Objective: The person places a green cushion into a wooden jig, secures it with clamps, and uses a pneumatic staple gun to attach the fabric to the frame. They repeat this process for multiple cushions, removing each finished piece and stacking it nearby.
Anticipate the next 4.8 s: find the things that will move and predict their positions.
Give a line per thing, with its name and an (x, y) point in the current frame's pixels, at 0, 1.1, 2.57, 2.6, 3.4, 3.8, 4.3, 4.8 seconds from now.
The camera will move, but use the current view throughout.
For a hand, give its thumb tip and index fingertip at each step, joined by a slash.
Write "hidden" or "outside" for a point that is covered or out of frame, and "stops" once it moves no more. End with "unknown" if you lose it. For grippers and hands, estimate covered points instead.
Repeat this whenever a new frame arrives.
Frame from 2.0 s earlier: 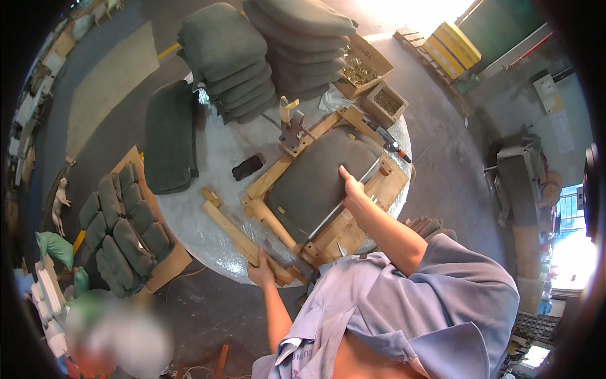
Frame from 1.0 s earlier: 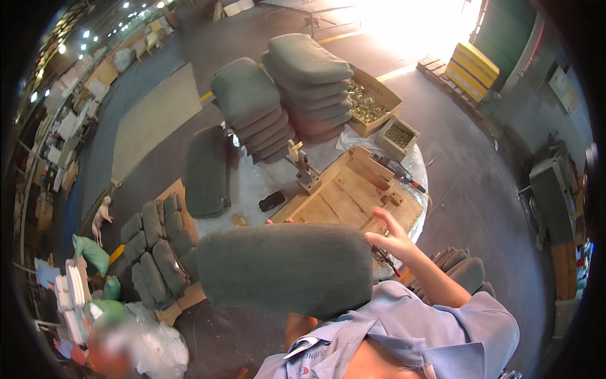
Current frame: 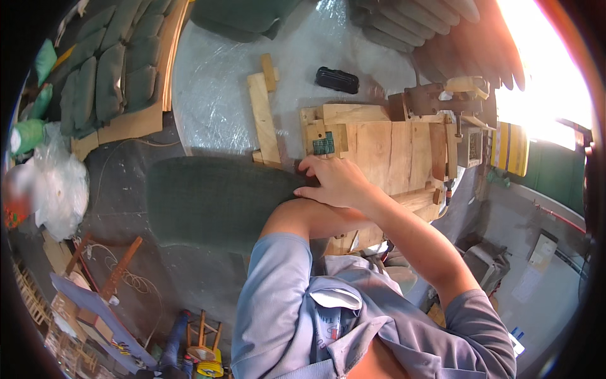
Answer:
green cushion: (227, 202) (256, 183) hidden hidden hidden hidden hidden hidden
green cushion: (241, 17) (241, 17) outside outside (337, 141) (361, 362) (389, 260) (409, 178)
left hand: (440, 223)/(445, 205) (218, 209)/(252, 147) (216, 6)/(199, 18) (212, 9)/(199, 20) (259, 304)/(259, 269) (373, 326)/(361, 289) (413, 252)/(409, 231) (336, 184)/(326, 177)
right hand: (299, 191)/(304, 176) (357, 261)/(369, 210) (410, 239)/(397, 235) (406, 242)/(392, 239) (416, 209)/(383, 197) (401, 332)/(357, 302) (460, 255)/(458, 233) (467, 228)/(457, 215)

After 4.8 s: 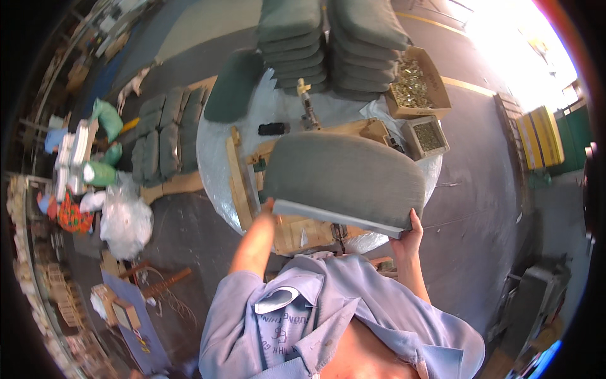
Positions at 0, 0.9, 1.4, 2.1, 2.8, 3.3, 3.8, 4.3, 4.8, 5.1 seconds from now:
green cushion: (343, 182) (327, 168) stops
hinged wooden jig flap: (381, 154) (390, 157) (380, 145) (372, 148) (375, 159) (370, 147) (377, 151) stops
hinged wooden jig flap: (261, 177) (261, 177) (261, 177) (261, 177) (268, 188) (263, 189) (264, 181) stops
left hand: (284, 198)/(279, 195) (293, 186)/(282, 179) (366, 142)/(351, 132) (315, 153)/(306, 143) (282, 148)/(274, 141) (279, 144)/(274, 137) (321, 219)/(325, 203) (318, 212)/(321, 195) (326, 208)/(330, 183) (324, 209)/(329, 183)
right hand: (413, 212)/(404, 203) (382, 179)/(386, 186) (381, 146)/(385, 154) (380, 134)/(380, 130) (351, 132)/(352, 121) (360, 166)/(368, 149) (338, 260)/(347, 255) (337, 259)/(347, 254) (349, 251)/(352, 255) (342, 220)/(349, 224)

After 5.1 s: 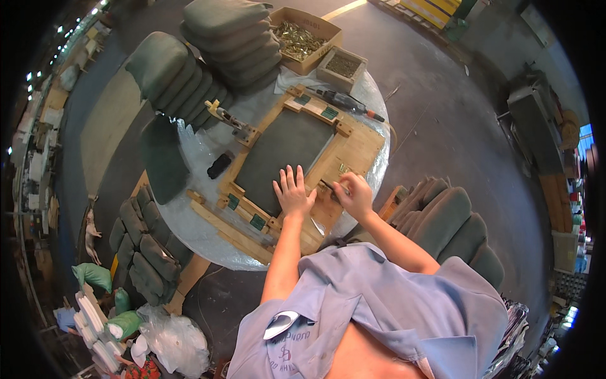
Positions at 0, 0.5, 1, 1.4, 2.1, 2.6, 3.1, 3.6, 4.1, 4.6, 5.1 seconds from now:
long wooden bar: (230, 233) (230, 233) (230, 233) (230, 233) (230, 233) (230, 233) (230, 233) (230, 233) (233, 245) (278, 201) (266, 147)
left hand: (313, 190)/(299, 166) (312, 192)/(300, 168) (314, 192)/(300, 167) (313, 195)/(300, 171) (313, 192)/(300, 168) (256, 179)/(246, 176) (252, 174)/(236, 166) (248, 174)/(232, 170) (249, 252)/(233, 260) (275, 228)/(261, 229) (270, 158)/(254, 152)
right hand: (335, 184)/(343, 182) (314, 175)/(323, 175) (360, 201)/(362, 203) (316, 194)/(329, 196) (313, 181)/(323, 184) (284, 101)/(281, 92) (278, 112)/(277, 109) (293, 115)/(290, 103) (379, 178)/(377, 177) (341, 175)/(337, 174) (364, 153)/(362, 153)

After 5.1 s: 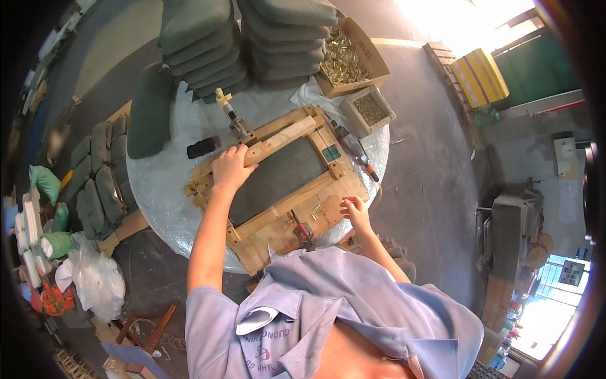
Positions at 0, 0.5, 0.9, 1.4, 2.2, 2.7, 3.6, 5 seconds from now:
yellow-handled toggle clamp: (236, 120) (236, 120) (243, 118) (238, 125) (253, 119) (257, 120) (240, 129) (240, 129)
left hand: (256, 167)/(244, 153) (249, 171)/(237, 157) (254, 169)/(245, 159) (253, 171)/(246, 159) (255, 168)/(249, 155) (243, 159)/(235, 149) (197, 214)/(203, 221) (289, 208)/(288, 209)
right hand: (345, 200)/(343, 199) (277, 109)/(276, 103) (208, 87)/(216, 79) (200, 79)/(215, 83) (215, 85)/(224, 92) (220, 86)/(228, 96) (331, 131)/(335, 139) (315, 211)/(315, 206)

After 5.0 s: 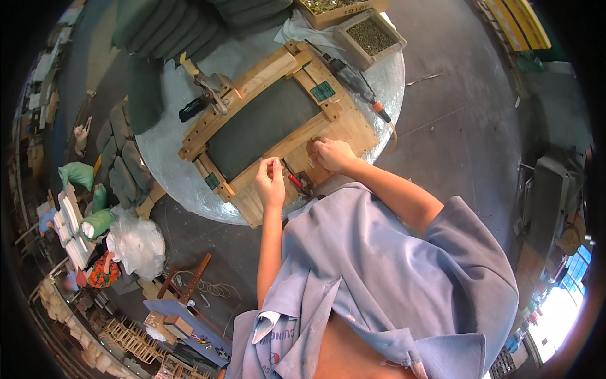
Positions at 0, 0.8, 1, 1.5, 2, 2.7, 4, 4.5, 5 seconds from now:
pneumatic screwdriver: (357, 85) (357, 85) (357, 85) (357, 85) (357, 85) (357, 85) (357, 85) (346, 74) (332, 136)
brass hinge: (314, 150) (303, 87) (297, 83) (296, 83) (295, 81) (300, 83) (299, 84) hidden hidden
brass hinge: (312, 159) hidden hidden hidden (219, 161) (213, 152) (207, 160) hidden hidden
left hand: (279, 159)/(280, 159) (319, 174)/(314, 171) (322, 171)/(319, 168) (326, 170)/(321, 164) (219, 158)/(219, 161) (218, 154)/(213, 155) (210, 153)/(209, 163) (263, 164)/(268, 169) (310, 112)/(330, 124)
right hand: (317, 157)/(318, 151) (303, 92)/(310, 90) (295, 89)/(300, 84) (298, 85)/(298, 84) (299, 85)/(300, 81) (302, 86)/(302, 82) (313, 80)/(314, 75) (350, 87)/(353, 64) (348, 153)/(333, 122)

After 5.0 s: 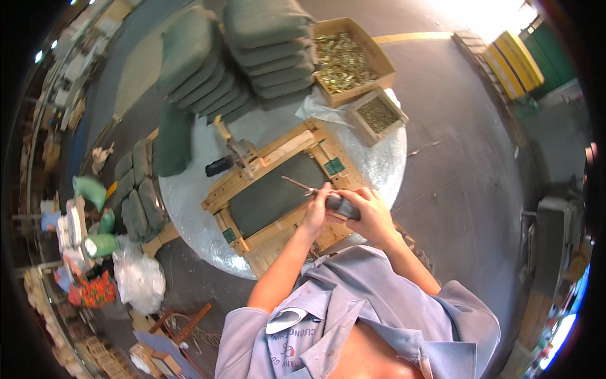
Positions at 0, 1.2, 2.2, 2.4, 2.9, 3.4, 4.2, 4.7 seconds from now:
pneumatic screwdriver: (342, 206) (419, 127) (412, 184) (403, 198) (394, 211) (396, 204) (394, 199) (389, 192)
small screws: hidden (383, 112) (337, 171) (318, 189) (304, 205) (311, 212) (313, 212) (320, 205)
left hand: (324, 184)/(340, 195) (307, 207)/(313, 203) (330, 148)/(345, 164) (299, 165)/(311, 185) (281, 187)/(309, 178) (298, 193)/(313, 190) (303, 193)/(307, 191) (308, 189)/(312, 187)
right hand: (354, 221)/(343, 193) (402, 114)/(416, 113) (412, 179)/(418, 164) (389, 196)/(400, 175) (371, 212)/(387, 183) (383, 202)/(395, 177) (382, 197)/(393, 174) (375, 192)/(389, 168)

